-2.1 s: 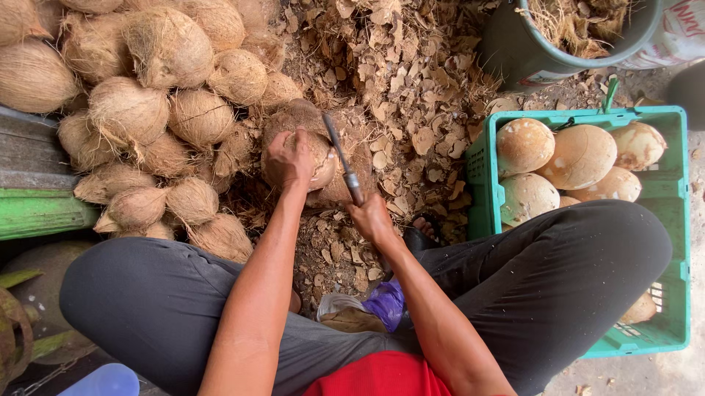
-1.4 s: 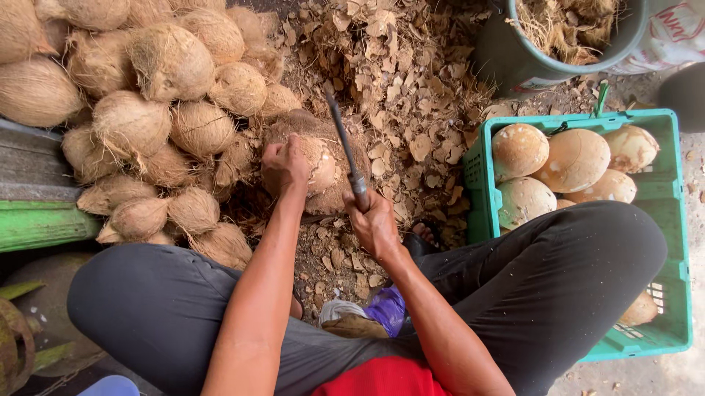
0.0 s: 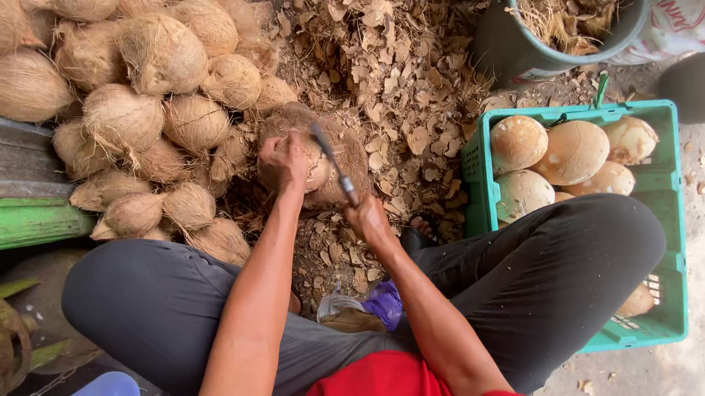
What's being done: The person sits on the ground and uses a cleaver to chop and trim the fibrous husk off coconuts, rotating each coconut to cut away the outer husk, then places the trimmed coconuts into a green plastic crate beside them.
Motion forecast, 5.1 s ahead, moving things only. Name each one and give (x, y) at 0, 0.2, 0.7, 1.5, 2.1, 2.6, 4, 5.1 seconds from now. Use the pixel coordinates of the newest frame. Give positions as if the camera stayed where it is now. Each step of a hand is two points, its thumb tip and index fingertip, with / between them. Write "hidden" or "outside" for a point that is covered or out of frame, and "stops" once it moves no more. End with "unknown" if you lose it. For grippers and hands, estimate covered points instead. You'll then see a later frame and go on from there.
cleaver with wooden handle: (340, 175) (348, 174) (344, 175) (347, 171) (344, 170) (360, 153) (339, 163) (358, 150)
left hand: (295, 131)/(286, 145) (293, 134)/(290, 147) (297, 129)/(295, 142) (294, 130)/(293, 147) (296, 129)/(293, 145) (314, 150)/(292, 134) (294, 122)/(302, 144) (294, 126)/(297, 141)
right hand: (352, 204)/(350, 215) (343, 206)/(352, 216) (337, 206)/(340, 214) (334, 197)/(344, 213) (341, 199)/(353, 210) (349, 191)/(359, 198) (346, 197)/(351, 206) (349, 187)/(363, 206)

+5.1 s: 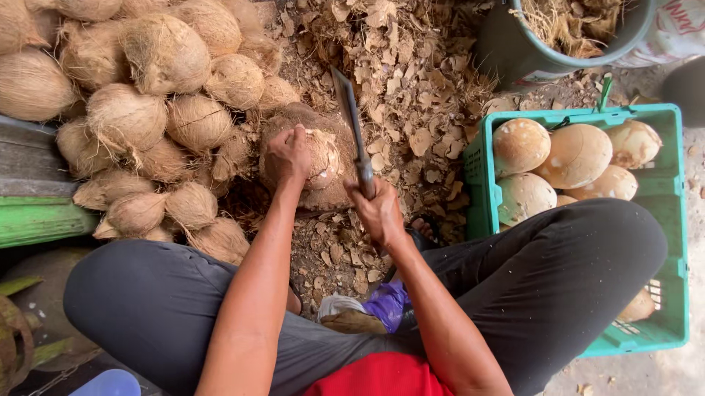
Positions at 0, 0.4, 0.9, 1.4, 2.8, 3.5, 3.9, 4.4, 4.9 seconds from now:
partly shelled coconut: (311, 160) (309, 160) (308, 160) (307, 162) (303, 159) (302, 163) (308, 164) (306, 164) (285, 167)
cleaver with wooden handle: (360, 150) (346, 165) (347, 156) (352, 168) (356, 157) (348, 168) (359, 170) (348, 181) (345, 163)
left hand: (296, 125)/(299, 140) (296, 126)/(300, 149) (296, 131)/(300, 142) (302, 127)/(293, 136) (306, 133)/(280, 139) (301, 137)/(284, 139) (307, 141)/(295, 147) (310, 138)/(290, 141) (269, 139)/(270, 159)
right hand: (350, 187)/(364, 206) (345, 186)/(358, 207) (343, 194)/(356, 209) (343, 200)/(353, 212) (346, 194)/(355, 205) (342, 210)/(357, 216) (345, 209)/(353, 218) (340, 211)/(351, 226) (341, 201)/(352, 214)

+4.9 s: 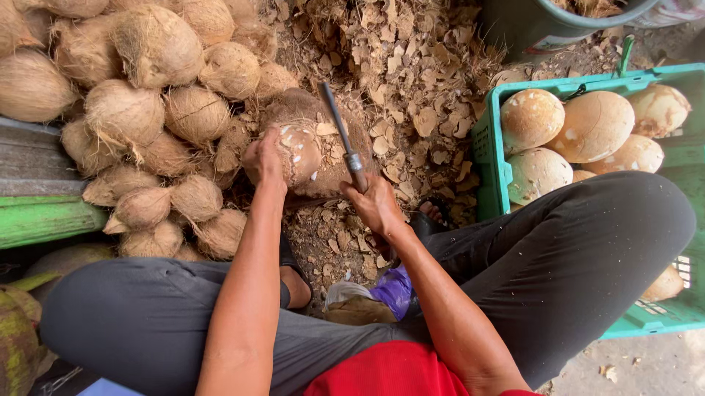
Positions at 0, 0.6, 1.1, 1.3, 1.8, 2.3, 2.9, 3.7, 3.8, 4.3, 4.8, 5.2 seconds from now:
partly shelled coconut: (290, 156) (298, 153) (293, 157) (298, 153) (304, 148) (305, 149) (303, 151) (294, 152) (292, 155) (304, 154) (300, 153) (302, 159)
cleaver with wooden handle: (348, 150) (339, 156) (346, 154) (345, 157) (362, 136) (344, 154) (345, 151) (352, 152) (347, 150) (354, 159) (343, 164) (355, 146)
left hand: (272, 129)/(273, 149) (286, 129)/(275, 142) (286, 132)/(262, 152) (296, 125)/(274, 141) (292, 112)/(298, 130) (298, 115)/(302, 126) (295, 117)/(297, 128) (287, 116)/(279, 123) (284, 125)/(277, 123) (294, 122)/(287, 133) (291, 124)/(288, 133) (298, 126)/(285, 131)
right hand: (346, 188)/(358, 201) (342, 184)/(351, 199) (344, 191)/(354, 191) (344, 191)/(360, 193) (352, 172)/(358, 185) (346, 187)/(349, 196) (347, 188)/(353, 200) (343, 186)/(352, 196) (342, 186)/(346, 189) (350, 194)/(357, 203) (343, 196)/(349, 201) (351, 185)/(354, 191)

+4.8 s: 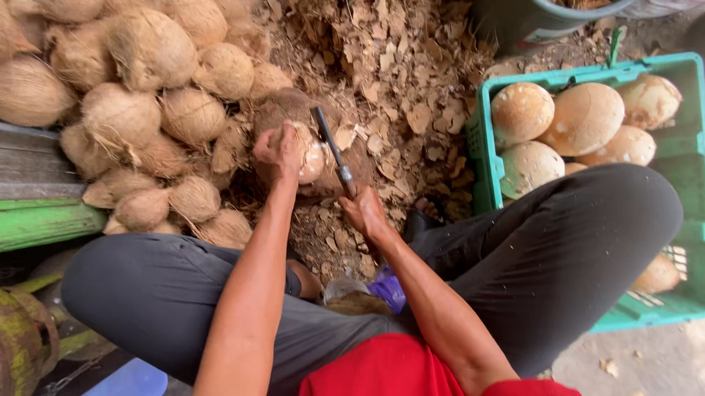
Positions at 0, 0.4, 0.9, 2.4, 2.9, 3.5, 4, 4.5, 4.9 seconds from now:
cleaver with wooden handle: (339, 163) (349, 144) (345, 157) (324, 154) (328, 158) (336, 155) (334, 158) (342, 158) (348, 148)
left hand: (287, 124)/(284, 133) (294, 126)/(281, 131) (294, 132)/(272, 133) (281, 133)/(268, 141) (285, 133)/(276, 143) (297, 125)/(274, 131) (278, 131)/(275, 138) (306, 129)/(288, 132) (287, 140)/(269, 129)

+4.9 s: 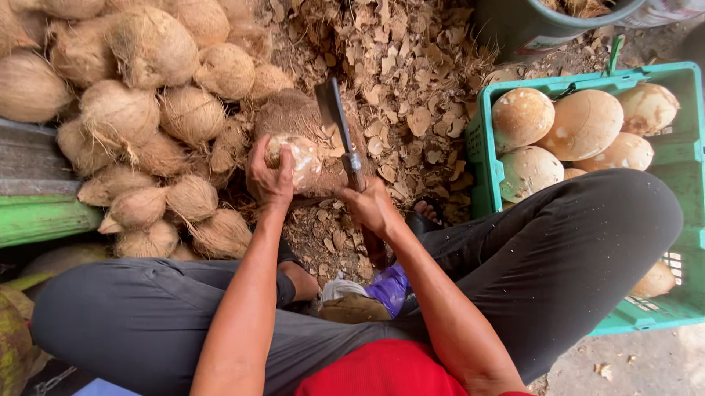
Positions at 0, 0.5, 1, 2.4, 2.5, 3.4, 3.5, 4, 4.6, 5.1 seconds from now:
cleaver with wooden handle: (348, 150) (341, 158) (339, 167) (342, 155) (349, 142) (345, 153) (348, 152) (342, 140) (328, 155) (321, 149)
left hand: (287, 141)/(269, 130) (297, 142)/(282, 130) (291, 141)/(279, 133) (289, 144)/(277, 136) (288, 144)/(277, 138) (277, 147)/(259, 140) (264, 147)/(246, 154) (292, 128)/(278, 128) (270, 125)/(281, 134) (268, 122)/(278, 144)
right hand: (340, 190)/(349, 198) (334, 195)/(351, 206) (335, 200)/(345, 212) (341, 193)/(346, 204) (339, 184)/(349, 198) (343, 190)/(353, 190) (343, 185)/(356, 187) (338, 180)/(348, 181) (327, 189)/(340, 202) (322, 184)/(335, 199)

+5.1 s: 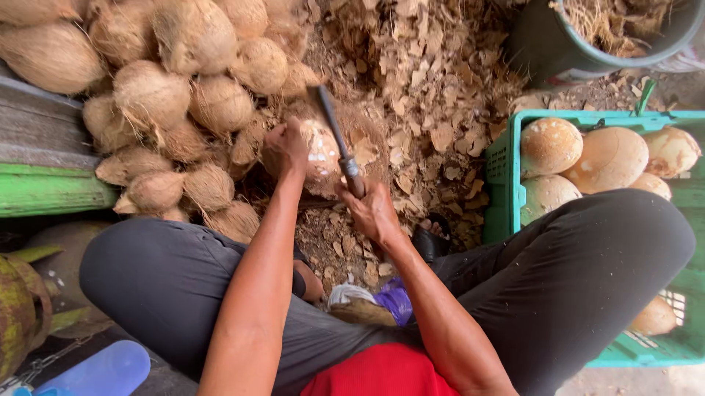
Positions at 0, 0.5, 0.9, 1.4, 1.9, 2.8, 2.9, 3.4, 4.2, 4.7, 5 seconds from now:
cleaver with wooden handle: (343, 152) (354, 143) (348, 151) (362, 158) (348, 155) (366, 148) (343, 163) (351, 162) (353, 155) (348, 168) (346, 163)
left hand: (290, 118)/(296, 142) (298, 122)/(308, 138) (301, 127)/(303, 140) (298, 126)/(303, 143) (309, 126)/(302, 134) (301, 127)/(306, 145) (303, 128)/(308, 140) (301, 126)/(299, 131) (286, 129)/(294, 142) stops

